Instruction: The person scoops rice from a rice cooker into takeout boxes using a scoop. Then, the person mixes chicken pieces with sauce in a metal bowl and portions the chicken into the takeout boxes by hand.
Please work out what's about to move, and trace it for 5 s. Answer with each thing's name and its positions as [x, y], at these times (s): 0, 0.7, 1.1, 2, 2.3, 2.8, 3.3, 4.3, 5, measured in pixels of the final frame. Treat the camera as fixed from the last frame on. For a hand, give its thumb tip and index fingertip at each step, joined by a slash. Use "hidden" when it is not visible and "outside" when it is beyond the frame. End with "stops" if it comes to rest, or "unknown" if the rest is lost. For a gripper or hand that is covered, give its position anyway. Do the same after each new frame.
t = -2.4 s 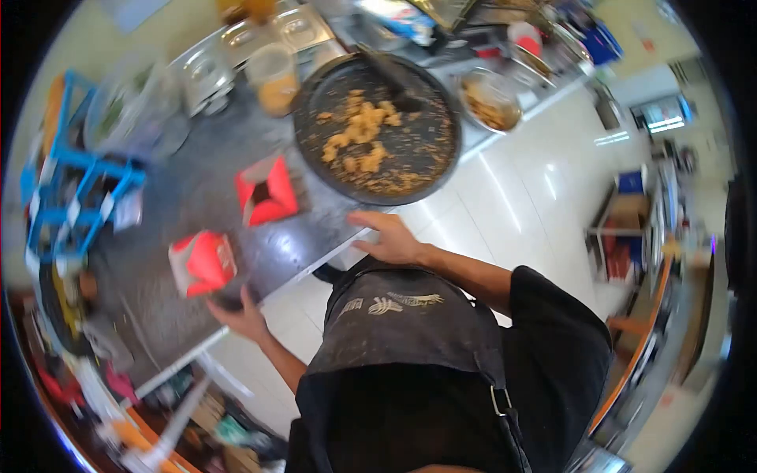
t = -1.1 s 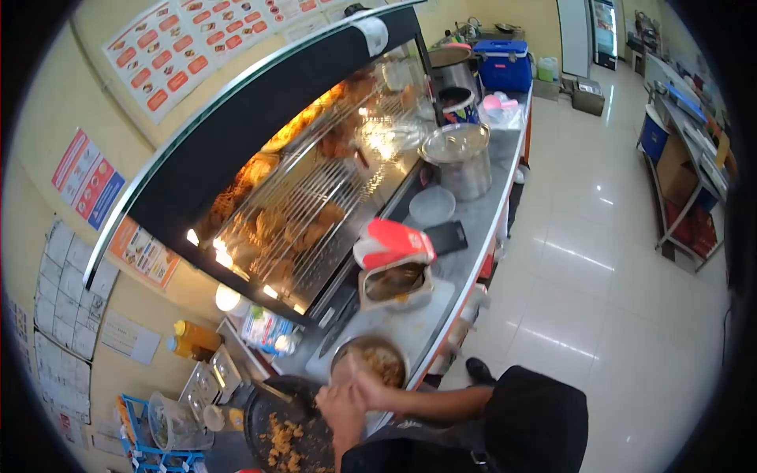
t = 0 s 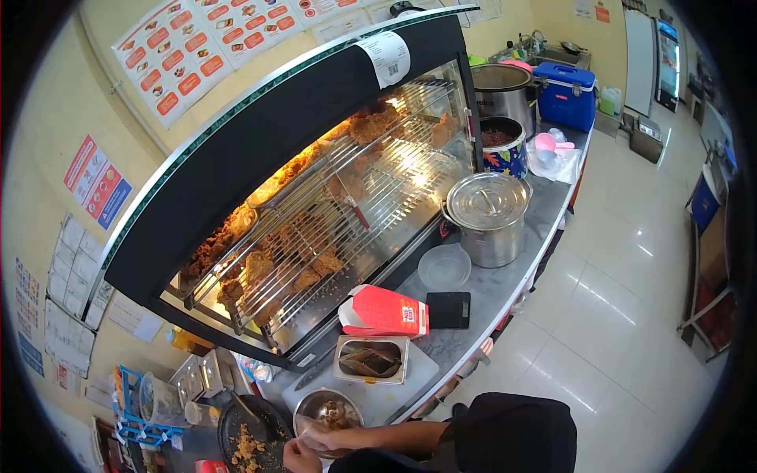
left hand: [295, 439]/[297, 442] [286, 453]/[288, 452] [291, 462]/[289, 459] [324, 451]/[321, 448] [317, 451]/[316, 450] [308, 444]/[303, 444] [319, 457]/[308, 450] [296, 437]/[296, 437] [322, 447]/[319, 443]
right hand: [296, 418]/[296, 433] [288, 448]/[290, 453] [296, 441]/[298, 442] [327, 436]/[327, 434] [330, 432]/[329, 427] [309, 428]/[305, 418] [316, 405]/[310, 415] [322, 434]/[322, 426] [314, 399]/[303, 406]

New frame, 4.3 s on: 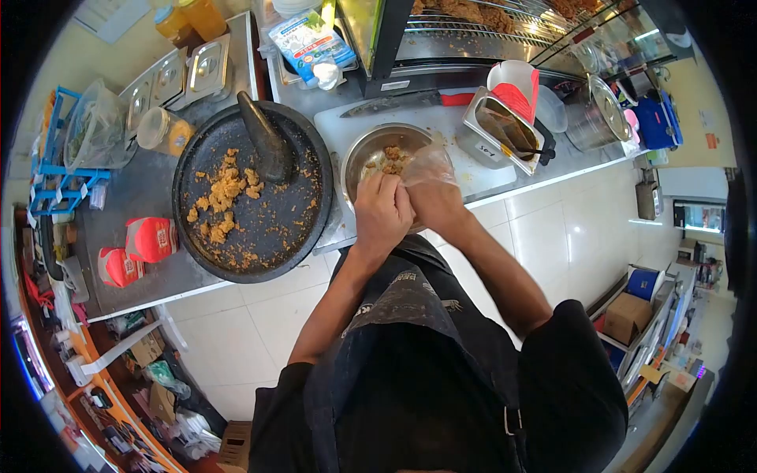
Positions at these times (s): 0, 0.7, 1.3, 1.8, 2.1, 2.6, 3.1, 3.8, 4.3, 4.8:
round metal mixing bowl: [388, 166] [388, 166] [388, 166] [388, 166] [392, 186] [386, 191] [205, 297] [108, 310] [92, 293] [72, 287]
portion of sauce-coated chicken pieces: [389, 163] [389, 163] [389, 163] [372, 184] [381, 197] [372, 200] [200, 328] [113, 332] [80, 312] [61, 261]
left hand: [399, 184]/[399, 184] [436, 211]/[439, 204] [460, 221]/[463, 217] [388, 246]/[384, 252] [390, 228]/[385, 226] [374, 243]/[376, 236] [217, 351]/[214, 337] [124, 349]/[126, 341] [89, 328]/[102, 328] [68, 316]/[79, 318]
right hand: [408, 191]/[409, 180] [453, 137]/[410, 139] [457, 131]/[417, 122] [381, 200]/[374, 172] [392, 196]/[366, 187] [393, 204]/[365, 179] [203, 333]/[174, 313] [121, 346]/[115, 335] [77, 314]/[75, 306] [55, 285]/[52, 260]

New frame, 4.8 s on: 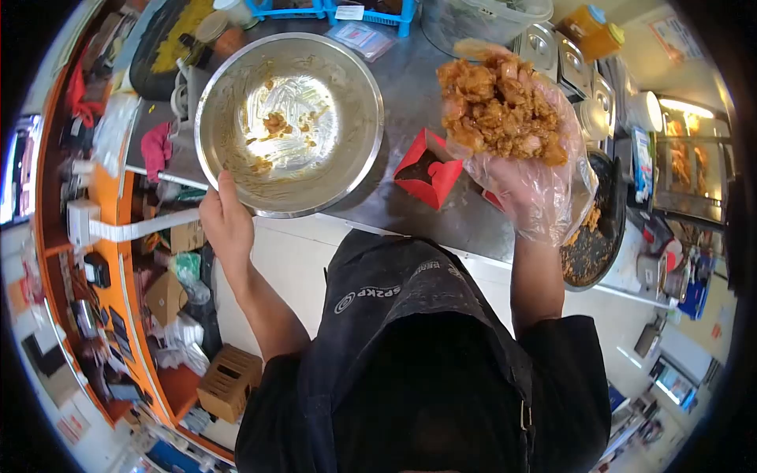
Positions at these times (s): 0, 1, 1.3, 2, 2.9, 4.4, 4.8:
round metal mixing bowl: [290, 124] [325, 127] stops
red takeout box: [428, 169] [429, 153] [423, 150] [416, 170] stops
portion of sauce-coated chicken pieces: [499, 110] [518, 202] [518, 204] [449, 177] hidden hidden [426, 170]
left hand: [220, 170]/[240, 187] [442, 191]/[430, 160] [440, 186]/[442, 178] [406, 215]/[408, 207] [281, 173]/[275, 167] [375, 186]/[378, 164] [516, 233]/[514, 216]
right hand: [524, 156]/[516, 93] [560, 203]/[543, 166] [555, 206]/[533, 168] [459, 169]/[454, 159] [386, 155]/[375, 134] [440, 189]/[442, 184] [622, 251]/[617, 231]

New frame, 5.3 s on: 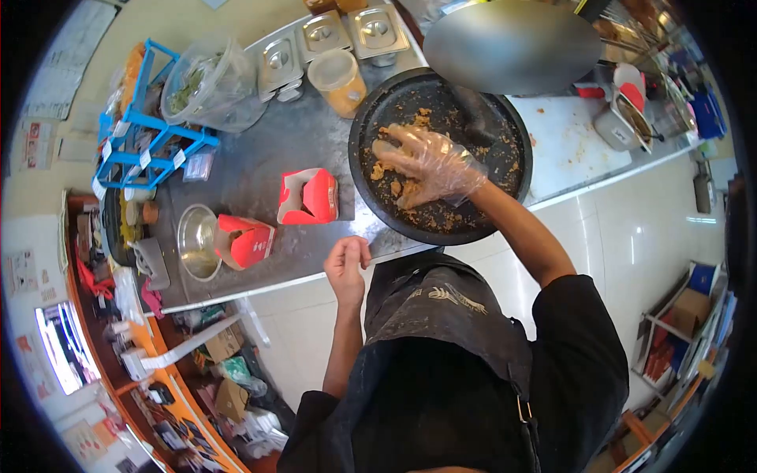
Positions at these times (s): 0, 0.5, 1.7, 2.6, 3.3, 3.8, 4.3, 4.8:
round metal mixing bowl: [199, 242] [199, 242] [204, 243] [299, 326] [346, 293] [413, 279] [579, 167] [585, 155]
black sauce ladle: hidden hidden hidden hidden hidden hidden [668, 140] [646, 123]
portion of crushed fried chicken pieces: [408, 154] [396, 157] [204, 248] [298, 319] [343, 293] [403, 282] [579, 166] [588, 152]
left hand: [352, 240]/[365, 243] [256, 271]/[267, 269] [210, 272]/[217, 267] [304, 362]/[306, 355] [333, 332]/[338, 322] [375, 318]/[381, 314] [548, 183]/[546, 184] [590, 138]/[567, 126]
right hand: [408, 204]/[382, 149] [393, 166]/[386, 159] [201, 157]/[211, 138] [377, 180]/[379, 165] [371, 194]/[373, 185] [422, 269]/[402, 252] [680, 138]/[678, 132] [658, 129]/[660, 128]

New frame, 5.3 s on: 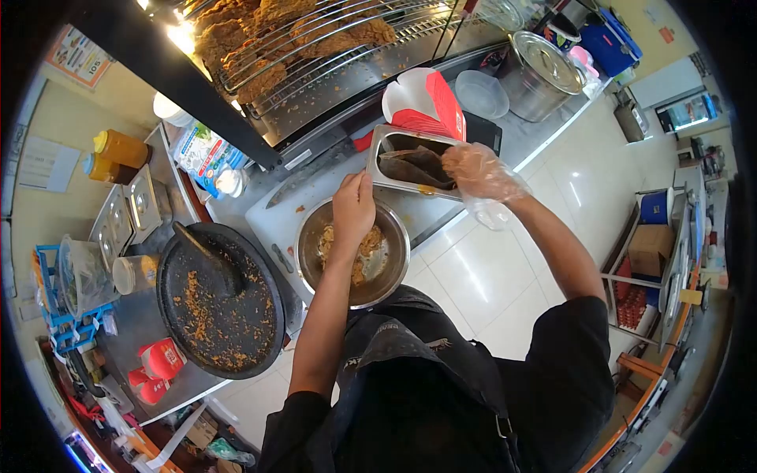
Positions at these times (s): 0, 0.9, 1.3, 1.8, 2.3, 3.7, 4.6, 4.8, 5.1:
round metal mixing bowl: [355, 252] [355, 252] [355, 252] [355, 252] [355, 252] [355, 252] [355, 252] [350, 249] [336, 315]
black sauce ladle: [435, 166] [391, 217] [383, 245] [448, 161] [433, 169] [388, 239] [447, 176] [425, 147] [425, 147]
portion of crushed fried chicken pieces: [361, 250] [361, 250] [361, 250] [361, 250] [361, 250] [361, 250] [361, 250] [350, 251] [322, 323]
left hand: [366, 176]/[371, 170] [256, 255]/[262, 235] [306, 290]/[290, 280] [315, 276]/[298, 264] [321, 278]/[307, 266] [306, 299]/[294, 289] [322, 291]/[305, 289] [340, 291]/[345, 283] [325, 357]/[329, 349]
right hand: [448, 170]/[448, 167] [452, 237]/[447, 234] [436, 251]/[426, 244] [493, 199]/[488, 197] [460, 169]/[462, 166] [442, 247]/[430, 237] [477, 173]/[473, 163] [390, 229]/[379, 217] [330, 321]/[322, 306]

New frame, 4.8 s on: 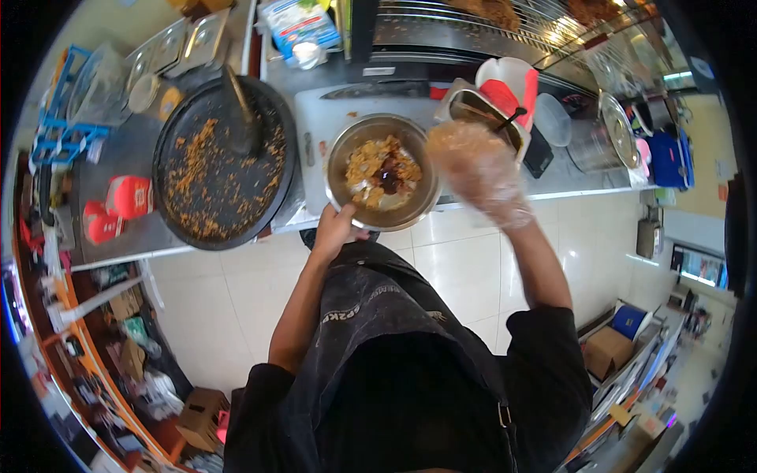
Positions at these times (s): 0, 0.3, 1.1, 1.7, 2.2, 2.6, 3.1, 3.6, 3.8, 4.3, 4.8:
round metal mixing bowl: [382, 171] [338, 223] [134, 362] [103, 364] [84, 366] [89, 360] stops
portion of crushed fried chicken pieces: [382, 173] [317, 226] [133, 373] [103, 374] [92, 363] [90, 364] [90, 360] [89, 362] stops
left hand: [351, 205]/[357, 202] [301, 262]/[308, 258] [150, 383]/[155, 378] [114, 379]/[117, 374] [91, 377]/[93, 373] [93, 370]/[96, 369] stops
right hand: [445, 161]/[444, 143] [328, 227]/[327, 209] [139, 375]/[126, 369] [107, 374]/[104, 374] [92, 361]/[91, 363] [91, 367]/[89, 365] [91, 364]/[86, 358] [90, 366]/[86, 359] [87, 363]/[82, 357] [88, 362]/[82, 357] [87, 367]/[84, 363]

